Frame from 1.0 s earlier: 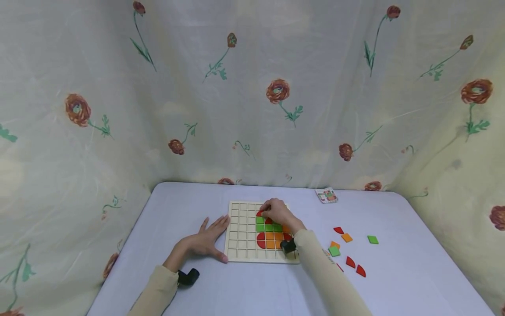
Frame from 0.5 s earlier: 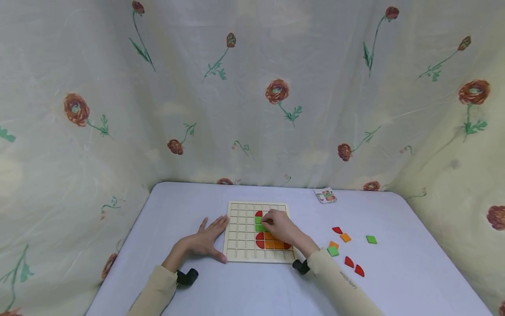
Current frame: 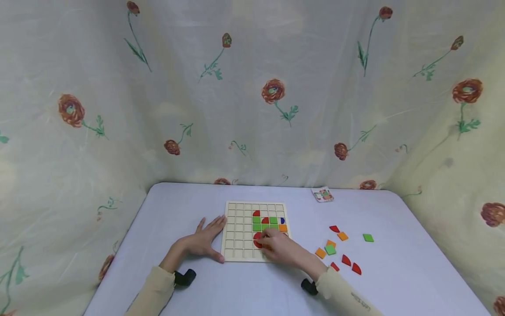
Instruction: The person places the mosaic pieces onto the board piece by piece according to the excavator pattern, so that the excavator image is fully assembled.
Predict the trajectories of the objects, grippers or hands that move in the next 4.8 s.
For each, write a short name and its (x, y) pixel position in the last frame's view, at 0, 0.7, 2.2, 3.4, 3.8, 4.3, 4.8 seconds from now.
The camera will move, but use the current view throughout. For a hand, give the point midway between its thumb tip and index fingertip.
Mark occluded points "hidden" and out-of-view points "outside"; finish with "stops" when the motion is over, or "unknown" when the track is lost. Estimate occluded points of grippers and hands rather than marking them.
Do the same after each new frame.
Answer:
orange square tile: (342, 236) (342, 236) (340, 233) (263, 213) stops
right hand: (263, 241) (265, 242) (339, 230) (268, 210) stops

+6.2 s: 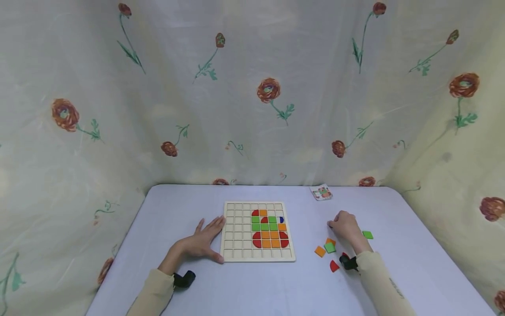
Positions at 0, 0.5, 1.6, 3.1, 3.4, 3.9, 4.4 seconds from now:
red quarter-circle tile: (331, 226) (325, 219) (271, 212) stops
right hand: (332, 220) (323, 218) (273, 209) (338, 244) (343, 251) (341, 249) (338, 247)

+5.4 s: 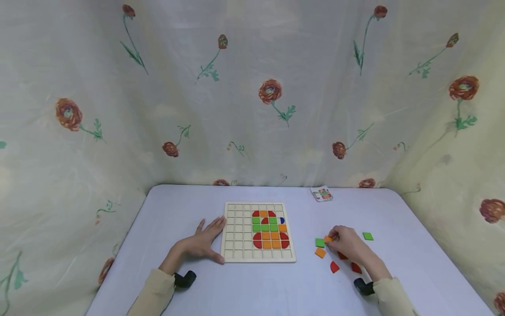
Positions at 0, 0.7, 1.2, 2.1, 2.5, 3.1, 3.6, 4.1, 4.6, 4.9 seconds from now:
orange square tile: (328, 239) (278, 219) (248, 221) stops
green square tile: (320, 242) (320, 242) (320, 242) (320, 242) (319, 241) (319, 240) (291, 232) (245, 222) (238, 220) (238, 220)
right hand: (327, 236) (283, 218) (252, 217) (259, 218) (298, 231) (319, 237) (291, 228) (250, 218) (244, 215) (244, 216)

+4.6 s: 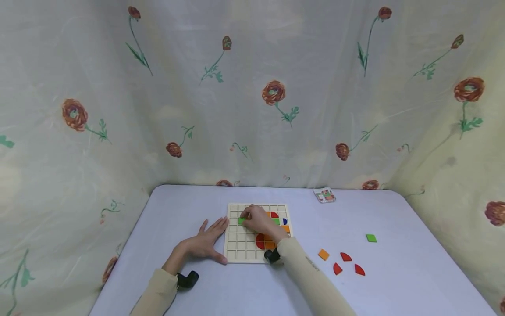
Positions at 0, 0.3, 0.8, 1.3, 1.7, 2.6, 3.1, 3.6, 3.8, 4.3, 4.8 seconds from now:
red quarter-circle tile: (346, 256) (346, 256) (346, 256) (346, 256) (345, 256) (344, 255) (336, 251) (287, 234) (264, 228) (235, 221) (233, 222)
right hand: (247, 216) (247, 217) (247, 216) (267, 222) (304, 242) (344, 252) (336, 246) (290, 230) (268, 225) (242, 216) (240, 217)

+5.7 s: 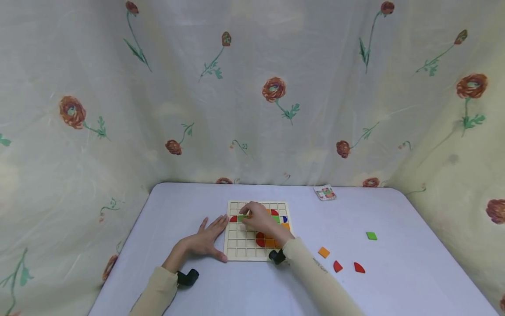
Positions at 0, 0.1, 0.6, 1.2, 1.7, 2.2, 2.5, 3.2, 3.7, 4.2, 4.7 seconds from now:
green square tile: (371, 235) (371, 235) (371, 235) (372, 234) (370, 235) (331, 228) (285, 227) (235, 227) stops
right hand: (247, 214) (252, 216) (306, 232) (364, 227) (368, 232) (331, 225) (289, 223) (242, 222) (239, 221) (252, 221) (301, 239)

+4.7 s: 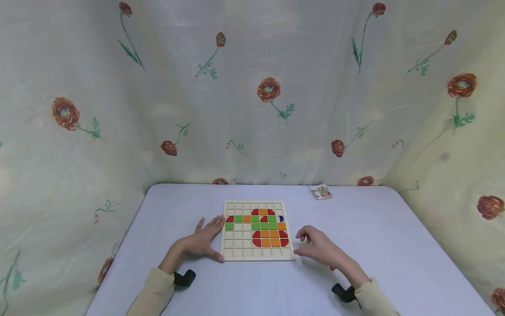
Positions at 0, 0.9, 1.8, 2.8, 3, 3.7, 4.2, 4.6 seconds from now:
orange square tile: (316, 249) (311, 245) (231, 234) stops
red quarter-circle tile: (333, 265) (333, 265) (333, 265) (333, 265) (333, 264) (334, 263) (320, 258) (273, 250)
right hand: (297, 238) (311, 241) (237, 229) (259, 234) (285, 242) (335, 260) (319, 254) (275, 246)

